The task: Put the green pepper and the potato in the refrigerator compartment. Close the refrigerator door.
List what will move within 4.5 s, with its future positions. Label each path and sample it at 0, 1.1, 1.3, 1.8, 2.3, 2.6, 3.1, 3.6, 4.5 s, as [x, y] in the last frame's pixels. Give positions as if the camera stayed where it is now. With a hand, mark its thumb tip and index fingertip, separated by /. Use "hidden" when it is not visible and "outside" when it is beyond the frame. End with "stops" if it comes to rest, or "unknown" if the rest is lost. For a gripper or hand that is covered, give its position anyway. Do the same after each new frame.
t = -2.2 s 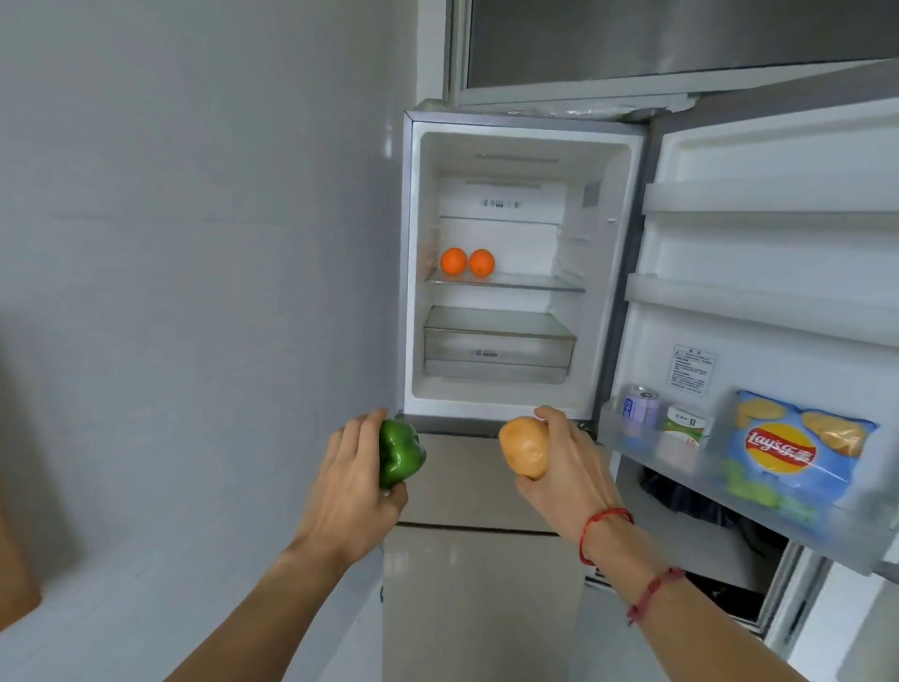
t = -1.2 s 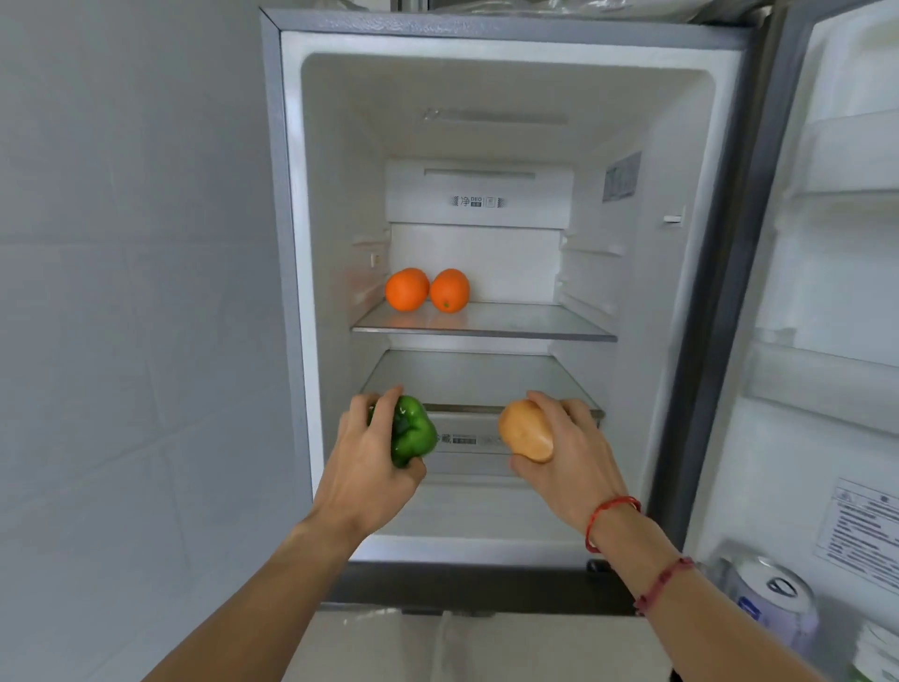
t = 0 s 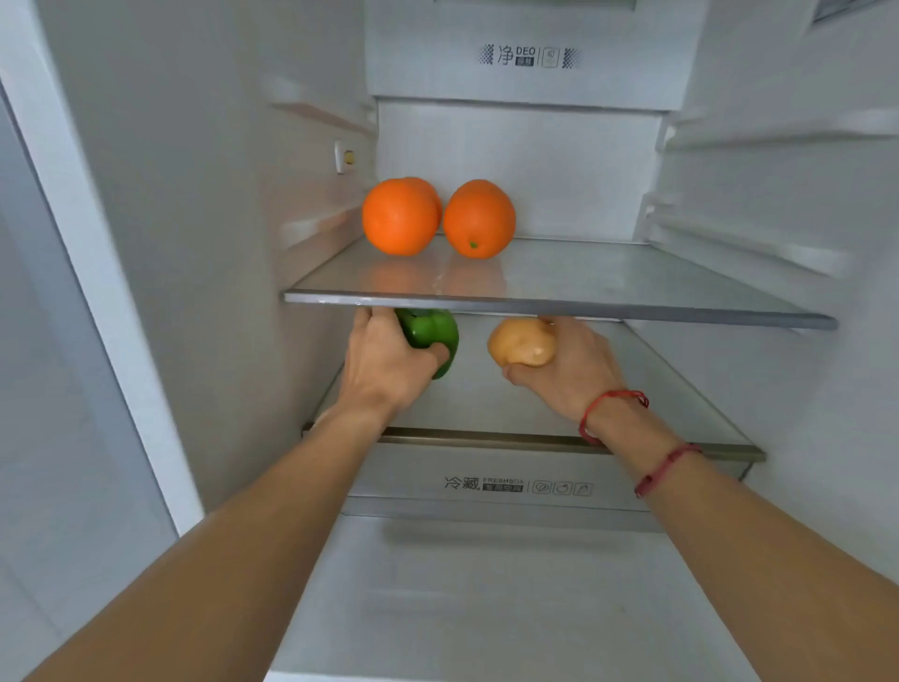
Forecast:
yellow potato: [523, 343] [495, 331] [495, 333] [498, 332] stops
left hand: [444, 349]/[414, 306] [435, 330]/[405, 307] [442, 332]/[408, 305] [439, 336]/[399, 318] [473, 390]/[420, 331] [504, 448]/[433, 358] [488, 496]/[417, 383] [435, 657]/[336, 467] unknown
right hand: [500, 370]/[533, 327] [484, 345]/[509, 309] [488, 349]/[512, 301] [492, 353]/[523, 312] [515, 398]/[550, 332] [541, 437]/[573, 354] [573, 461]/[594, 361] [578, 575]/[623, 420] unknown

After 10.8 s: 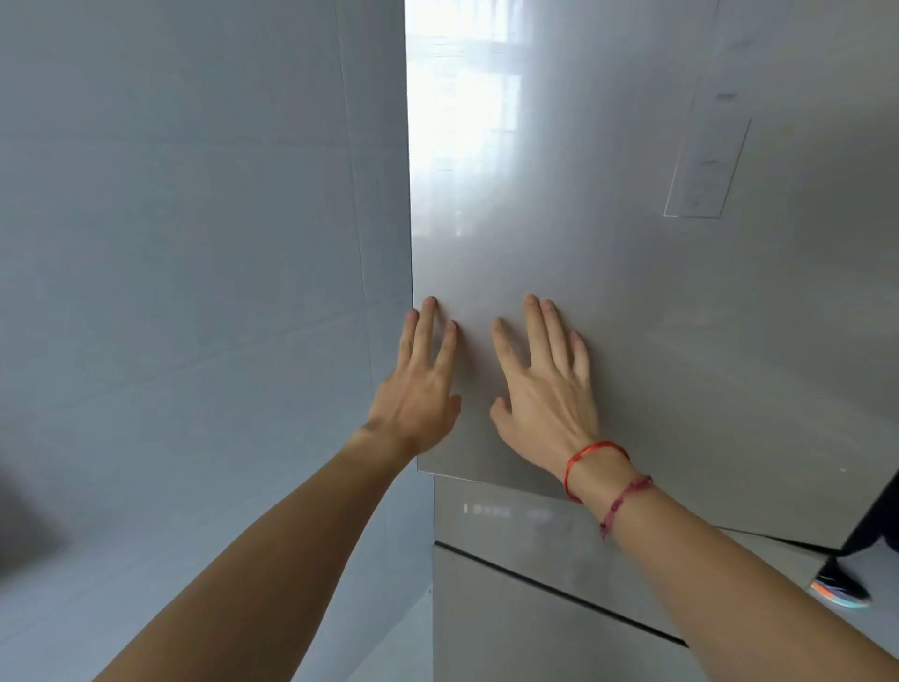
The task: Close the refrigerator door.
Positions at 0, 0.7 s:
upper refrigerator door: [646, 253] [676, 255]
left hand: [458, 395]/[450, 317] [468, 377]/[442, 314]
right hand: [504, 394]/[507, 321] [505, 371]/[520, 299]

